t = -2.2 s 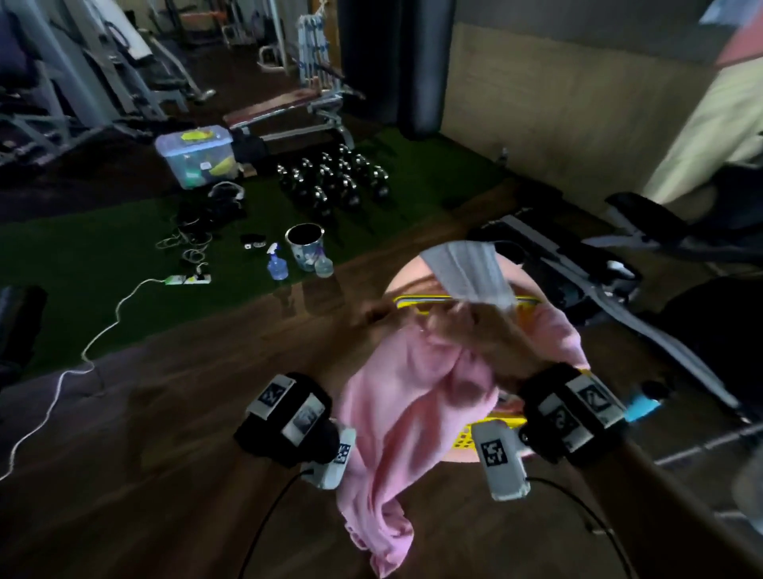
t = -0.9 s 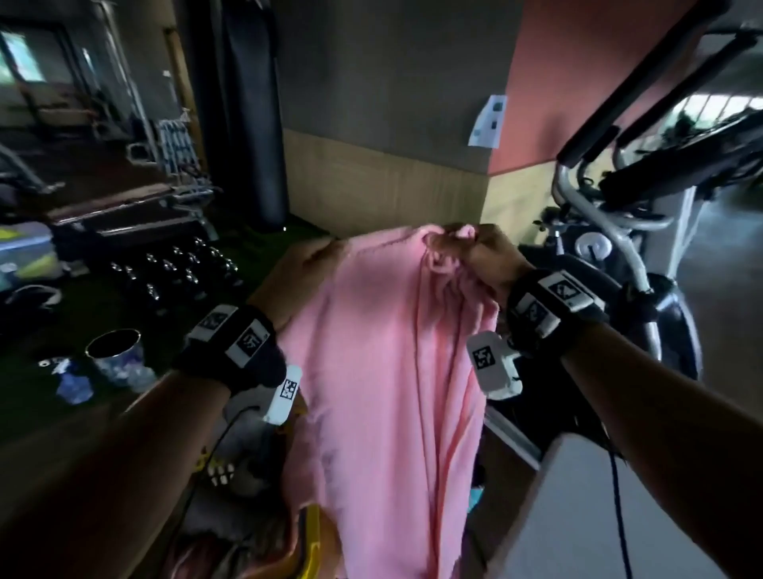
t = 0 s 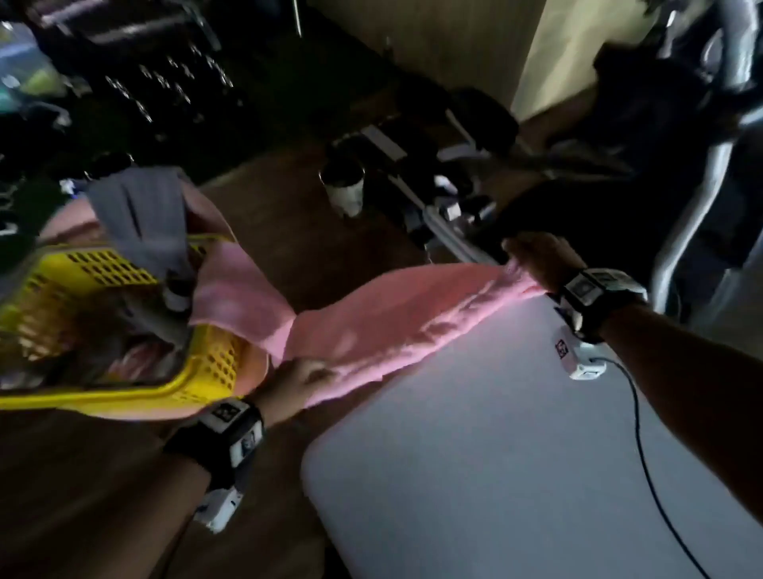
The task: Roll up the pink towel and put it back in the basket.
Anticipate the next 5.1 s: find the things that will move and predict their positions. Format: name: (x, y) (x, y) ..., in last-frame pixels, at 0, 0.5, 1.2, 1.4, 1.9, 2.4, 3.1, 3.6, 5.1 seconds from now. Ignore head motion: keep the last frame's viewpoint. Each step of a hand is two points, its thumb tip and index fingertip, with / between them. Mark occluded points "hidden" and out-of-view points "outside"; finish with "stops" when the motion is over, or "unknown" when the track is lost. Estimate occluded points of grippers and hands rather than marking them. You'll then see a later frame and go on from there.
large pink towel: (399, 320) (487, 450) (529, 488) (574, 528) outside outside outside outside outside
left hand: (346, 377)/(329, 394) outside outside outside outside outside outside outside (323, 486)/(355, 472)
right hand: (508, 251)/(510, 263) (726, 513)/(748, 521) outside/(638, 494) outside/(727, 571) outside outside outside outside outside

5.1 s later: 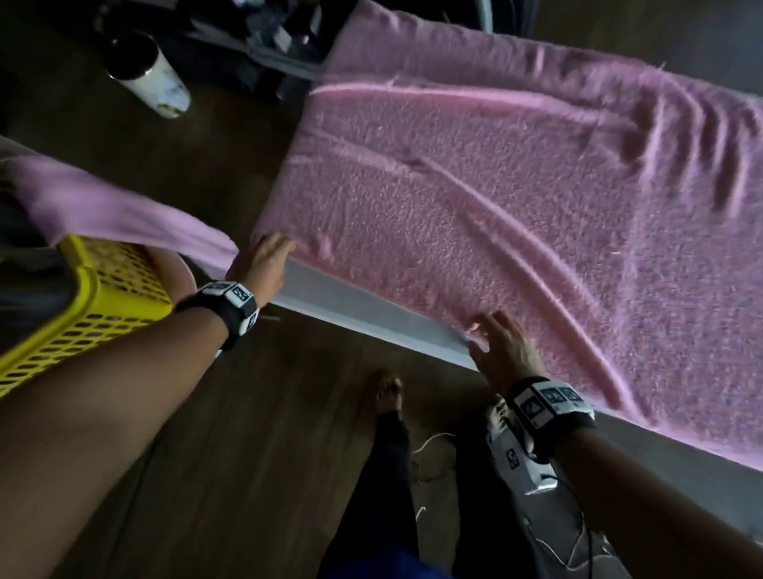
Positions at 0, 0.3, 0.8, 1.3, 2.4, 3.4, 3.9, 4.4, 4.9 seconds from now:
large pink towel: (548, 221) (550, 211) (543, 244) (633, 269) (633, 269) (633, 269) (633, 269) (633, 269) (643, 271)
left hand: (267, 278)/(288, 255) (265, 261)/(293, 245) (220, 332)/(242, 325) unknown
right hand: (470, 346)/(469, 331) (482, 345)/(475, 334) (448, 398)/(439, 394) unknown

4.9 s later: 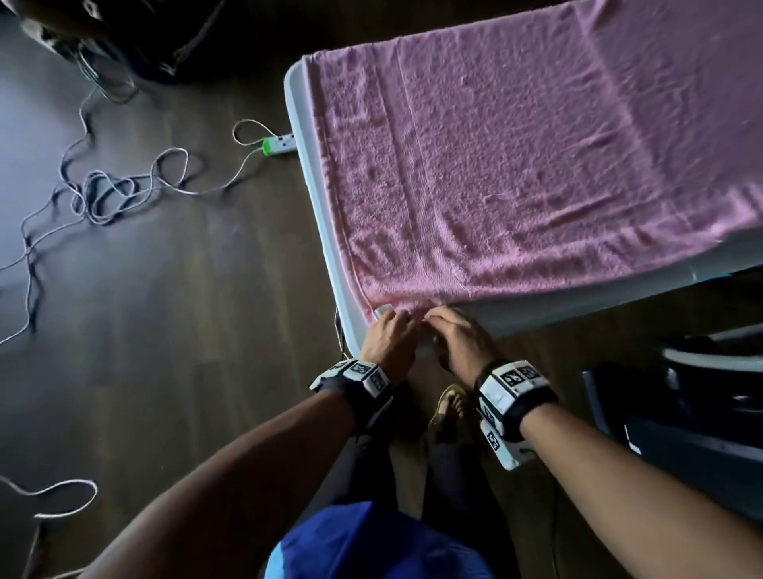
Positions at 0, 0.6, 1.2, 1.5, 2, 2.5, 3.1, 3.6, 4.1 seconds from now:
large pink towel: (560, 149) (574, 155) (544, 164) (542, 169) (541, 179) hidden hidden hidden hidden
left hand: (397, 365)/(406, 346) (400, 353)/(401, 356) (634, 323)/(614, 321) (612, 324)/(605, 328) (609, 327)/(599, 324) unknown
right hand: (441, 338)/(423, 330) (548, 327)/(540, 328) (621, 330)/(622, 334) (678, 304)/(666, 302) outside/(757, 286) unknown

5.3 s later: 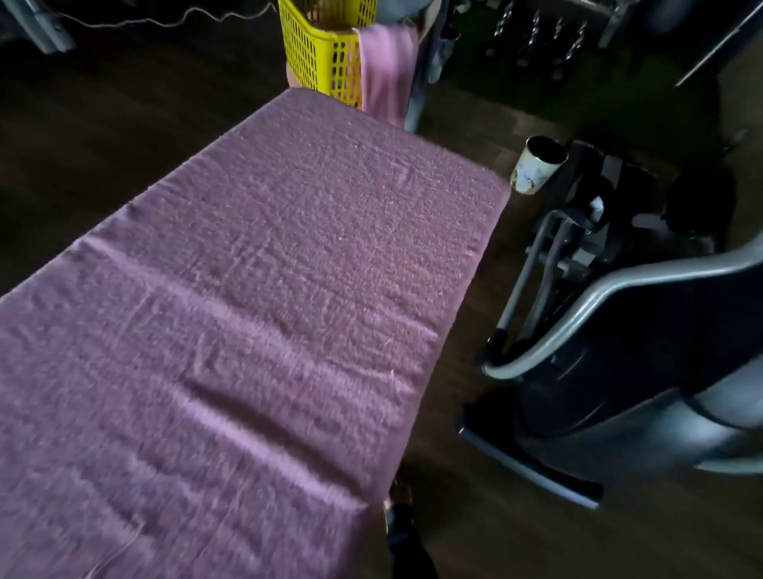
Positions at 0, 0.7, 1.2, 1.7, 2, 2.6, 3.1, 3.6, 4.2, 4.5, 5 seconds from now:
large pink towel: (244, 340) (244, 340) (244, 340) (114, 438) outside outside outside outside outside outside outside

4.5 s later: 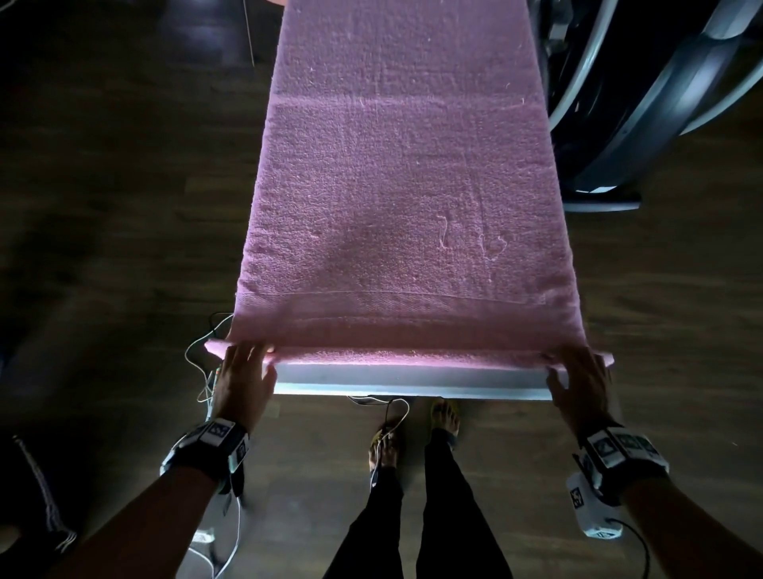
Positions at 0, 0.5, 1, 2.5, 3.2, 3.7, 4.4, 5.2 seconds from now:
large pink towel: (408, 179) (407, 179) (407, 176) (406, 169) (406, 163) (405, 160) (406, 157) (404, 176)
left hand: (267, 364)/(269, 350) (260, 367)/(256, 357) (265, 367)/(269, 351) (261, 369)/(274, 342) (268, 351)/(268, 336) (268, 357)/(275, 341) (270, 352)/(281, 329) (271, 356)/(270, 343)
right hand: (553, 372)/(551, 359) (558, 366)/(556, 369) (552, 374)/(545, 362) (554, 363)/(552, 357) (558, 355)/(553, 342) (548, 365)/(542, 346) (540, 365)/(536, 338) (553, 348)/(548, 339)

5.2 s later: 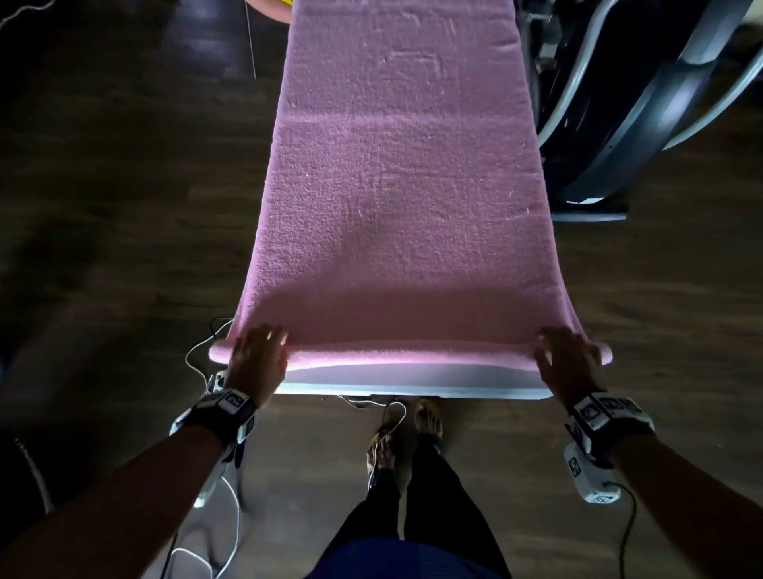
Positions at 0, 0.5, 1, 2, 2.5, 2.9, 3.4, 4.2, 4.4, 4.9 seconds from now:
large pink towel: (405, 191) (415, 180) (422, 169) (409, 159) (408, 168) (409, 173) (407, 185) (406, 203) (407, 209) (407, 212)
left hand: (280, 357)/(279, 346) (292, 336)/(291, 328) (287, 342)/(298, 313) (301, 310)/(298, 296) (299, 324)/(294, 322) (290, 326)/(294, 317) (292, 363)/(298, 341) (290, 381)/(290, 351) (287, 365)/(291, 358) (288, 384)/(290, 366)
right hand: (542, 350)/(538, 342) (528, 340)/(524, 338) (523, 343)/(528, 324) (528, 317)/(525, 306) (517, 323)/(517, 310) (534, 342)/(525, 315) (529, 359)/(520, 329) (518, 396)/(518, 356) (518, 384)/(518, 368) (513, 385)/(511, 373)

